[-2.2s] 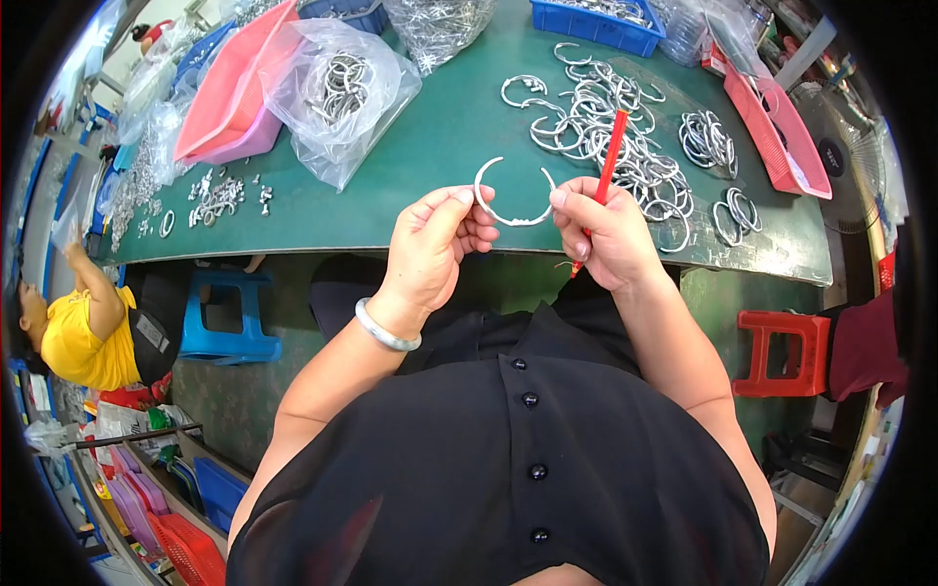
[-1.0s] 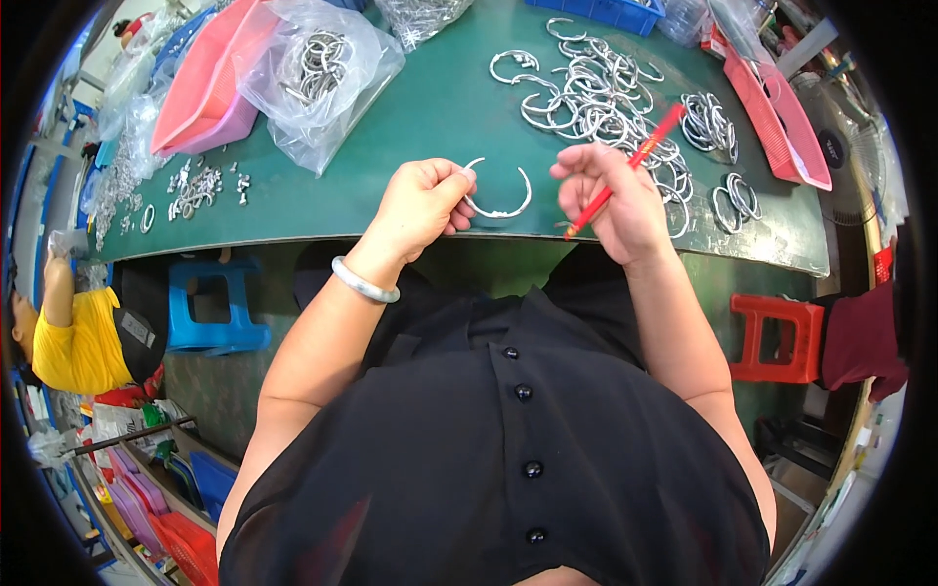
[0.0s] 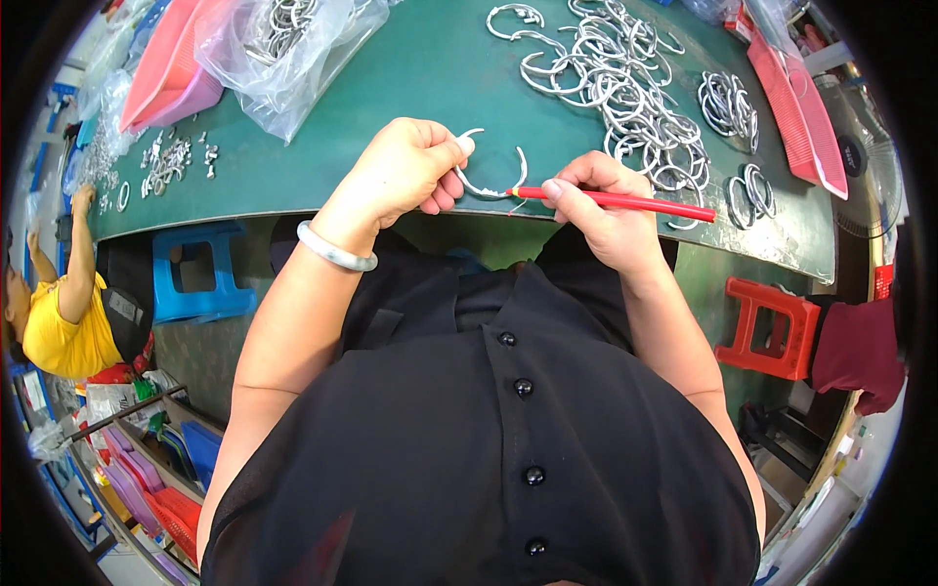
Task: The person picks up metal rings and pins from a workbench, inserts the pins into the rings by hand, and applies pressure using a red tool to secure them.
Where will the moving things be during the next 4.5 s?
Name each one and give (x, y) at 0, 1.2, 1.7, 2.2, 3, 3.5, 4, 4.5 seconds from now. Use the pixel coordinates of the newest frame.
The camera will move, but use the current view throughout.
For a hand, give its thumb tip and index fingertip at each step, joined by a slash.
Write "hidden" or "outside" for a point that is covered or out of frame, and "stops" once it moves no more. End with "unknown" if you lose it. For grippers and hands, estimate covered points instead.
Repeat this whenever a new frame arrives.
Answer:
red pencil: (610, 201) (615, 201) (617, 199) (612, 204) (655, 166) (602, 154) (612, 154) (632, 150)
open silver metal ring: (490, 166) hidden hidden hidden (488, 152) (497, 158) (508, 153) (510, 152)
right hand: (551, 185)/(562, 195) (554, 184)/(565, 195) (556, 182)/(566, 193) (554, 187)/(562, 197) (640, 120)/(602, 154) (554, 143)/(555, 167) (565, 147)/(567, 168) (566, 143)/(564, 166)

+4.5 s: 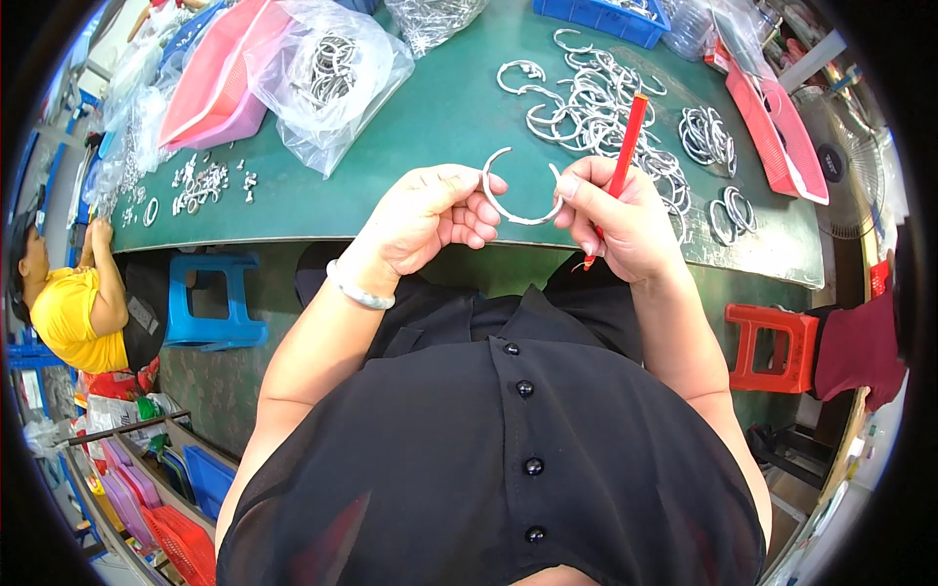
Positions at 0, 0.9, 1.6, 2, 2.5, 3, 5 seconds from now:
red pencil: (617, 182) (634, 197) (642, 197) (641, 197) (617, 198) (615, 195) (603, 248)
open silver metal ring: (522, 189) (521, 191) (552, 196) (564, 202) (530, 183) (527, 182) (509, 209)
left hand: (471, 170)/(498, 187) (483, 190)/(495, 170) (513, 203)/(522, 180) (526, 211)/(540, 189) (500, 162)/(504, 173) (495, 159)/(502, 177) (494, 188)/(487, 208)
right hand: (566, 180)/(564, 198) (568, 211)/(569, 205) (584, 204)/(572, 191) (584, 206)/(570, 190) (572, 196)/(565, 204) (570, 192)/(568, 203) (557, 243)/(561, 242)

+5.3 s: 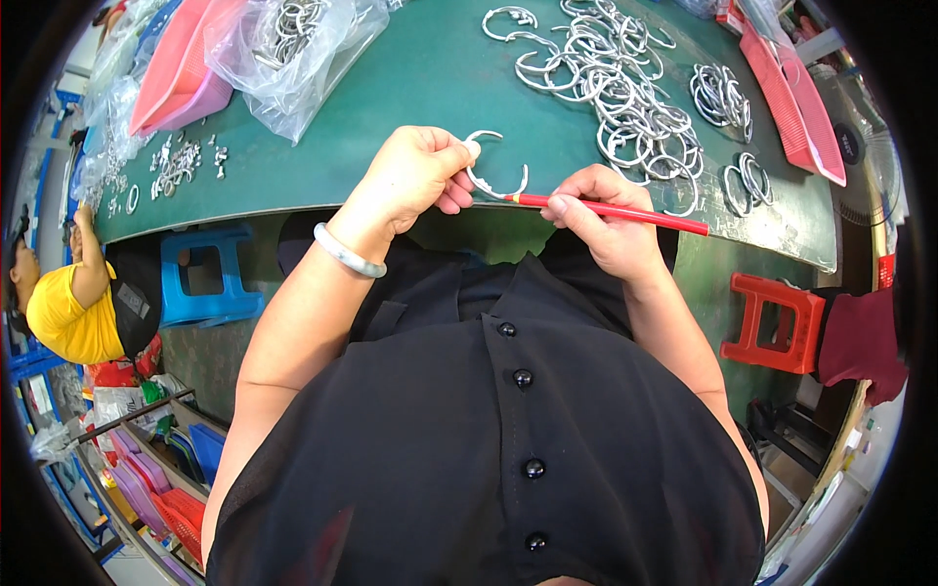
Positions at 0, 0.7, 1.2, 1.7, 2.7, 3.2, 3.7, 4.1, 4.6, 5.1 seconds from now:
red pencil: (605, 211) (601, 210) (622, 190) (638, 185) (639, 188) (644, 191) (631, 204) (625, 206) (631, 209) (637, 204)
open silver metal ring: (495, 167) (496, 166) (496, 165) (491, 141) (397, 170) (424, 148) (649, 36) (723, 68) hidden hidden
right hand: (555, 202)/(560, 203) (550, 201)/(551, 203) (589, 171)/(585, 175) (625, 166)/(617, 170) (623, 165)/(617, 172) (622, 171)/(617, 178) (586, 190)/(585, 194) (587, 199)/(588, 203) stops

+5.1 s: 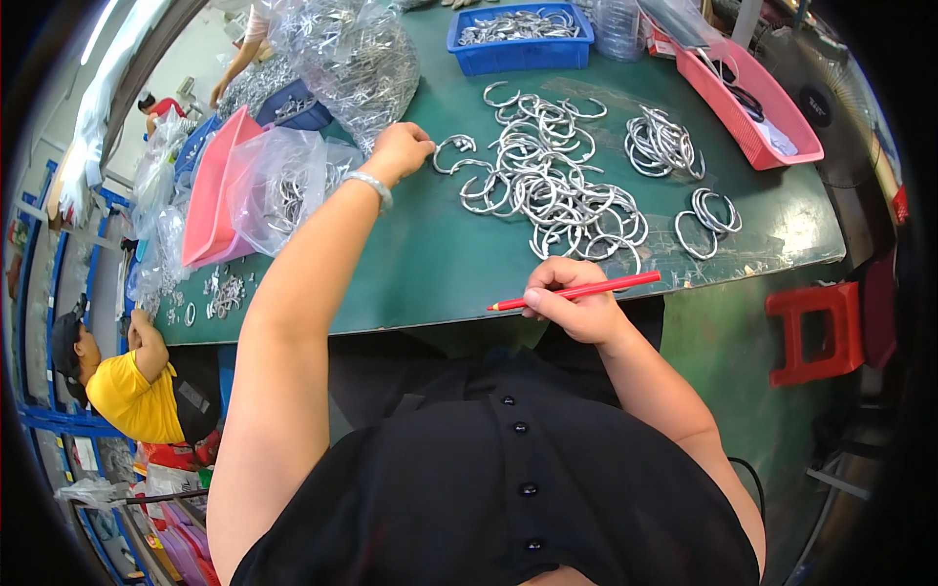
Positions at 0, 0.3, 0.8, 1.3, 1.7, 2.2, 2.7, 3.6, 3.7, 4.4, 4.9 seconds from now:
red pencil: (575, 292) (575, 290) (575, 287) (579, 280) (565, 251) (508, 242) (494, 245) (492, 254) (492, 254) (493, 256) (459, 277)
open silver metal ring: (454, 154) (454, 155) (453, 150) (462, 193) (421, 224) (396, 269) (390, 274) (391, 279) (390, 279) (388, 280) (372, 293)
left hand: (432, 145)/(425, 141) (450, 142)/(443, 140) (449, 137)/(442, 133) (455, 183)/(449, 186) (425, 221)/(426, 225) (394, 270)/(412, 265) (387, 274)/(407, 275) (395, 270)/(406, 279) unknown
right hand: (528, 296)/(535, 302) (531, 292)/(536, 294) (534, 287)/(538, 291) (543, 272)/(544, 280) (544, 220)/(511, 252) (466, 247)/(465, 260) (458, 245)/(458, 261) (458, 250)/(450, 267) unknown

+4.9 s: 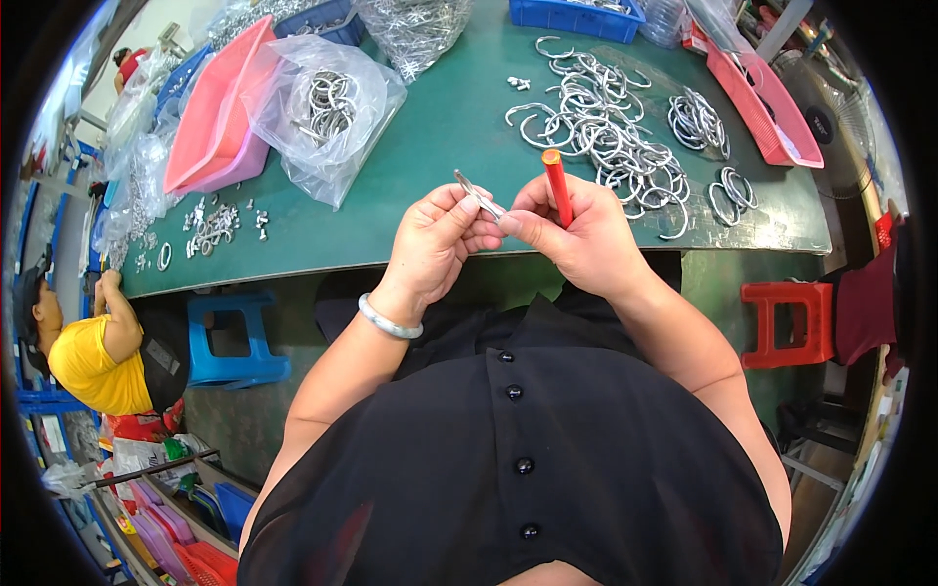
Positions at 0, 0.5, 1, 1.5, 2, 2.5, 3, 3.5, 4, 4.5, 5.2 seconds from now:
red pencil: (561, 198) (594, 192) (600, 189) (606, 189) (614, 191) (574, 211) (598, 199) (663, 161) (657, 169) (675, 179) (631, 176)
open silver metal ring: (482, 198) (490, 194) (512, 205) (526, 216) (531, 221) (446, 200) (441, 195) (274, 82) hidden hidden hidden
open silver metal ring: hidden hidden hidden hidden hidden (543, 132) (543, 132) (543, 132) (543, 132) (563, 133) (564, 147)
left hand: (469, 194)/(484, 196) (454, 195)/(461, 184) (471, 210)/(471, 197) (487, 227)/(485, 212) (489, 234)/(493, 217) (465, 182)/(482, 181) (467, 181)/(486, 183) (250, 77)/(243, 76) (531, 152)/(534, 139) (548, 139)/(551, 136) (523, 155)/(541, 153)
right hand: (507, 225)/(522, 220) (543, 209)/(537, 205) (548, 208)/(538, 197) (551, 209)/(541, 196) (556, 211)/(545, 196) (523, 236)/(522, 221) (556, 217)/(545, 209) (644, 165)/(645, 160) (645, 174)/(649, 167) (663, 184)/(665, 180) (596, 171)/(583, 180)

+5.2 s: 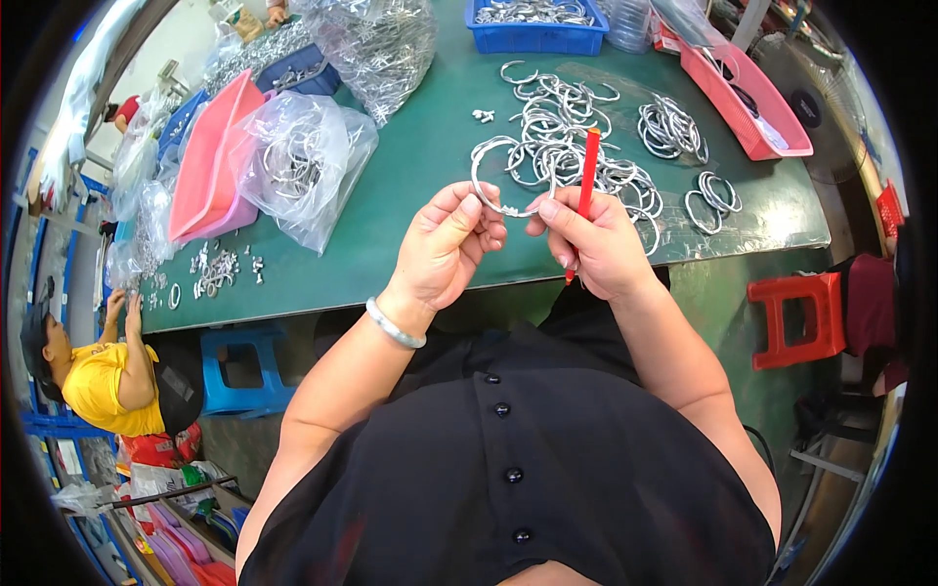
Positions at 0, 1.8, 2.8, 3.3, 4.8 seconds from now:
red pencil: (583, 202) (566, 223) (587, 228) (579, 267) (574, 213)
open silver metal ring: (513, 182) (494, 212) (513, 229) (482, 233) (492, 208)
left hand: (471, 196)/(490, 191) (453, 211)/(470, 222) (476, 242)/(477, 224) (469, 237)/(481, 221) (456, 221)/(476, 231)
right hand: (546, 202)/(535, 212) (534, 222)/(518, 236) (544, 231)/(531, 214) (529, 245)/(522, 231) (531, 215)/(525, 222)

